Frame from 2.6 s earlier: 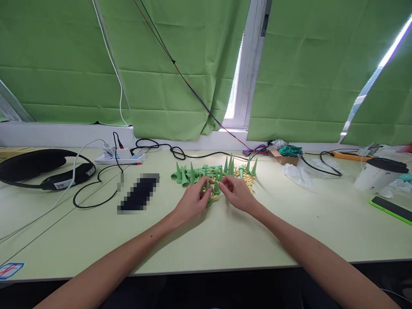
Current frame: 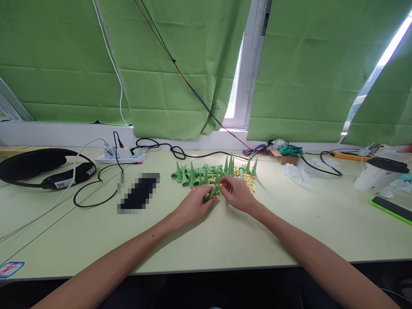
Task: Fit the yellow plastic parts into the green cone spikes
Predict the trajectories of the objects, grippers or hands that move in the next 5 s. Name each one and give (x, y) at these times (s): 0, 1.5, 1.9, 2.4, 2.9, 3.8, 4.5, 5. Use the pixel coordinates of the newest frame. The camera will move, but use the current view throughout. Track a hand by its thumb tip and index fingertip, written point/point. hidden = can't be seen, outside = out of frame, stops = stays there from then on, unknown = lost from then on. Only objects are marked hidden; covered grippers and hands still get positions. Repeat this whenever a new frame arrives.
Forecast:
green cone spike: (212, 194) (207, 186) (205, 185) (205, 185) (206, 186) (207, 191) stops
left hand: (216, 197)/(208, 202) (213, 188)/(212, 191) (213, 184)/(210, 189) (213, 185)/(210, 189) (216, 187)/(212, 189) (217, 184)/(211, 190) (219, 189)/(213, 194) (216, 186)/(211, 190)
right hand: (221, 187)/(221, 188) (220, 184)/(220, 188) (221, 182)/(222, 187) (220, 183)/(220, 188) (218, 185)/(219, 193) (216, 189)/(219, 197) (216, 188)/(229, 200) (217, 187)/(222, 196)

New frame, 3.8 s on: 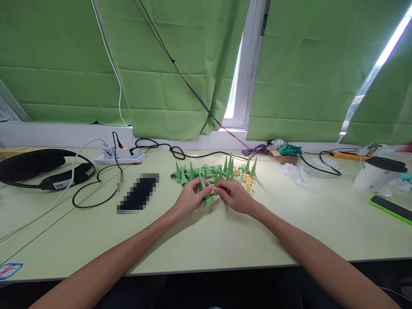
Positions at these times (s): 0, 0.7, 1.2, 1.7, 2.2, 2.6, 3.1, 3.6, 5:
right hand: (215, 189)/(218, 197) (215, 188)/(228, 200) (216, 187)/(222, 196) (216, 188)/(217, 194) (216, 186)/(226, 200) (214, 190)/(215, 188) (215, 189)/(222, 196) (214, 189)/(215, 191) (214, 192)/(215, 191)

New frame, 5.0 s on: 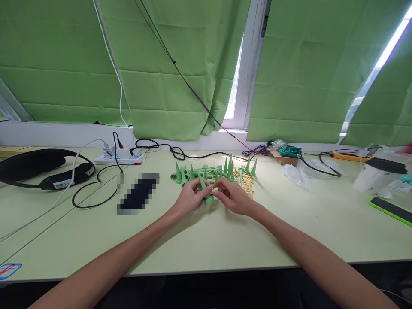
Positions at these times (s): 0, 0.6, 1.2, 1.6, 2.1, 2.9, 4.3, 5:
right hand: (214, 192)/(215, 192) (214, 193)/(217, 197) (214, 192)/(216, 193) (214, 191)/(220, 196) (215, 191)/(218, 194) (216, 191)/(222, 198) (217, 190)/(216, 193) (217, 189)/(219, 195)

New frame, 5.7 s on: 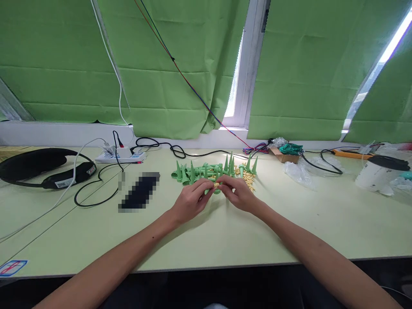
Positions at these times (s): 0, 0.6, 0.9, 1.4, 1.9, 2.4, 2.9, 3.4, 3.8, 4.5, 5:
green cone spike: (207, 191) (208, 193) (207, 190) (209, 189) (212, 195) (219, 194) (256, 172) (255, 171) (255, 173) (258, 168) (258, 168)
left hand: (213, 190)/(216, 188) (212, 192)/(216, 191) (212, 191)/(215, 192) (216, 192)/(214, 195) (215, 197)/(216, 202) (219, 198)/(219, 194) (219, 194)/(219, 196) (219, 196)/(218, 199) stops
right hand: (219, 186)/(216, 188) (219, 187)/(218, 192) (218, 186)/(217, 191) (221, 182)/(220, 185) (215, 192)/(217, 194) (220, 188)/(226, 192) (258, 162)/(259, 166) (258, 164)/(258, 167) (258, 159)/(261, 157) (240, 173)/(245, 177) (241, 177)/(243, 179)

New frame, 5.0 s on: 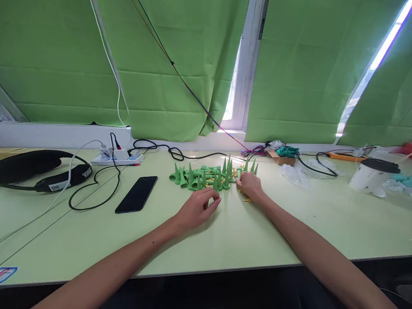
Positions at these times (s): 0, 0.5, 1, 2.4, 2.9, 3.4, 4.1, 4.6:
green cone spike: (239, 173) (240, 173) (240, 166) (219, 190) (214, 198) stops
left hand: (218, 200)/(218, 204) (218, 200)/(218, 204) (217, 200)/(218, 205) (220, 200)/(216, 197) (217, 206)/(209, 208) (217, 205)/(211, 207) stops
right hand: (239, 179)/(241, 182) (240, 179)/(241, 183) (240, 171)/(241, 176) (228, 176)/(226, 179) (216, 189)/(215, 187) (240, 171)/(239, 170) (236, 177)/(235, 167) (237, 178)/(234, 167)

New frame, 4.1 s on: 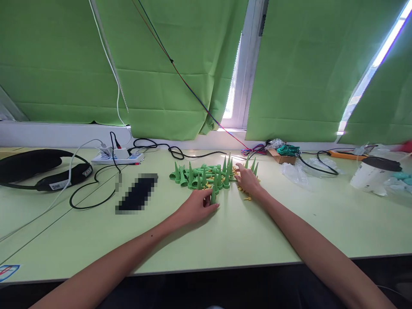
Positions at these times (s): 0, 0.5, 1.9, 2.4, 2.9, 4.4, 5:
green cone spike: (213, 197) (214, 197) (213, 199) (211, 191) (211, 199) (212, 193) (203, 182)
left hand: (219, 205)/(214, 206) (218, 206)/(214, 207) (218, 194)/(209, 203) (217, 194)/(210, 194) (217, 192)/(212, 197) (217, 198)/(214, 201) (212, 183)/(211, 187)
right hand: (236, 176)/(235, 166) (237, 177)/(234, 166) (241, 165)/(238, 167) (219, 179)/(217, 179) (219, 182)/(217, 182) (222, 178)/(223, 185) (218, 184)/(220, 191)

